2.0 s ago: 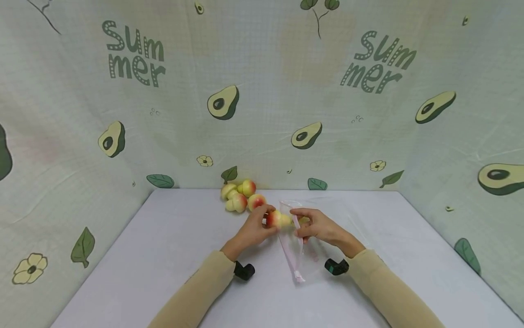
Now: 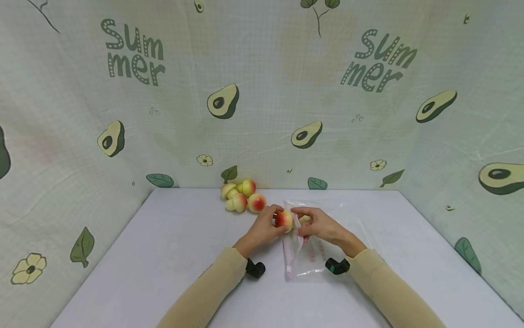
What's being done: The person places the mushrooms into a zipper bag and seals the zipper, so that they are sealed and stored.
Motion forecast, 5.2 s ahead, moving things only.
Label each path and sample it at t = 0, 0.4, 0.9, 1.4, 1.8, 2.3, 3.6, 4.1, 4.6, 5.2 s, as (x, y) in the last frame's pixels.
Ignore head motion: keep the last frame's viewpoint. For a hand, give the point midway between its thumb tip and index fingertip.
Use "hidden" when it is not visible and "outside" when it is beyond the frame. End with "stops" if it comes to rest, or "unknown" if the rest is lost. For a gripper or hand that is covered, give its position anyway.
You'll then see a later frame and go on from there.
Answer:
left hand: (287, 222) (289, 222) (291, 222) (291, 223) (290, 223) (288, 222) (255, 210) (243, 204) (240, 203) (239, 203)

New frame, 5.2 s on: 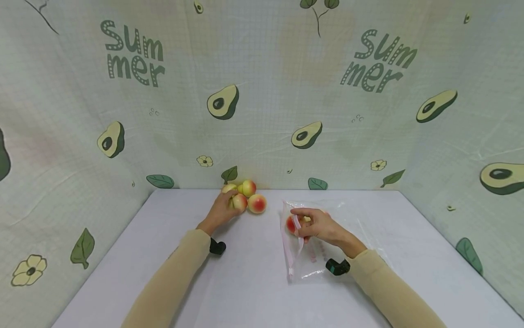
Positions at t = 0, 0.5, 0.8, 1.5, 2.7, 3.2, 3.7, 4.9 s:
yellow mushroom with red-tipped cap: (295, 224) (295, 224) (295, 224) (295, 224) (295, 224) (295, 224) (295, 224) (306, 224)
yellow mushroom with red-tipped cap: (238, 202) (238, 203) (237, 205) (238, 210) (259, 216) (270, 221) (276, 224) (283, 223)
left hand: (239, 203) (239, 206) (239, 207) (239, 211) (261, 218) (273, 223) (280, 226) (285, 226)

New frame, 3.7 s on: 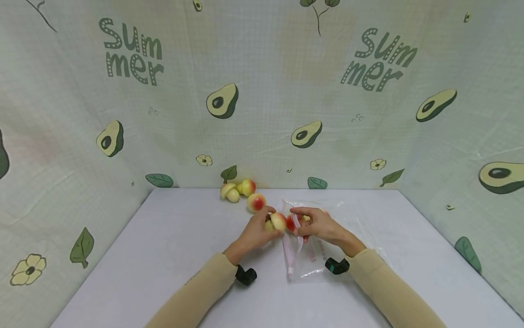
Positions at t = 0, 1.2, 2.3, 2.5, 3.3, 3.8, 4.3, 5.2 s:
yellow mushroom with red-tipped cap: (314, 220) (324, 217) (328, 217) (328, 217) (329, 217) (332, 217) (333, 217) (337, 216)
yellow mushroom with red-tipped cap: (294, 223) (306, 224) (308, 223) (309, 223) hidden hidden hidden hidden
yellow mushroom with red-tipped cap: (276, 223) (283, 223) (284, 223) (285, 222) (287, 223) (290, 223) (290, 223) (296, 222)

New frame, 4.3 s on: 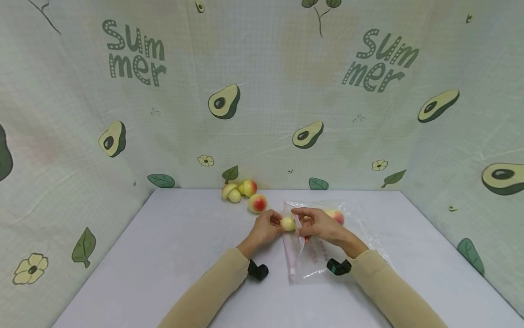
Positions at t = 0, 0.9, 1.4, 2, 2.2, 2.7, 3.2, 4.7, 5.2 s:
left hand: (284, 228) (289, 227) (290, 225) (286, 223) (282, 218) (268, 202) (263, 195) (265, 202) (269, 205)

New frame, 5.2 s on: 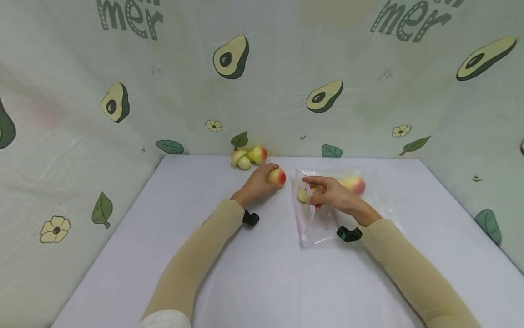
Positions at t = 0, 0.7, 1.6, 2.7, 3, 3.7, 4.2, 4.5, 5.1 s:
yellow mushroom with red-tipped cap: (276, 177) (280, 186) (280, 190) (281, 193) (286, 195) (293, 203) (296, 206) stops
left hand: (280, 177) (282, 186) (282, 191) (279, 191) (284, 194) (291, 202) (294, 205) (296, 206) (298, 207)

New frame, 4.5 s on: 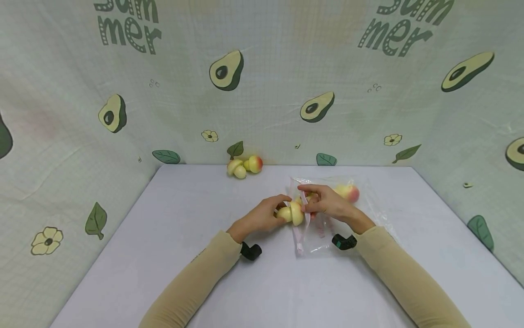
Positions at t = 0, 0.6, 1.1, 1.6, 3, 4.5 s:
yellow mushroom with red-tipped cap: (292, 213) (293, 214) (296, 214) (297, 214) (302, 216) (306, 216)

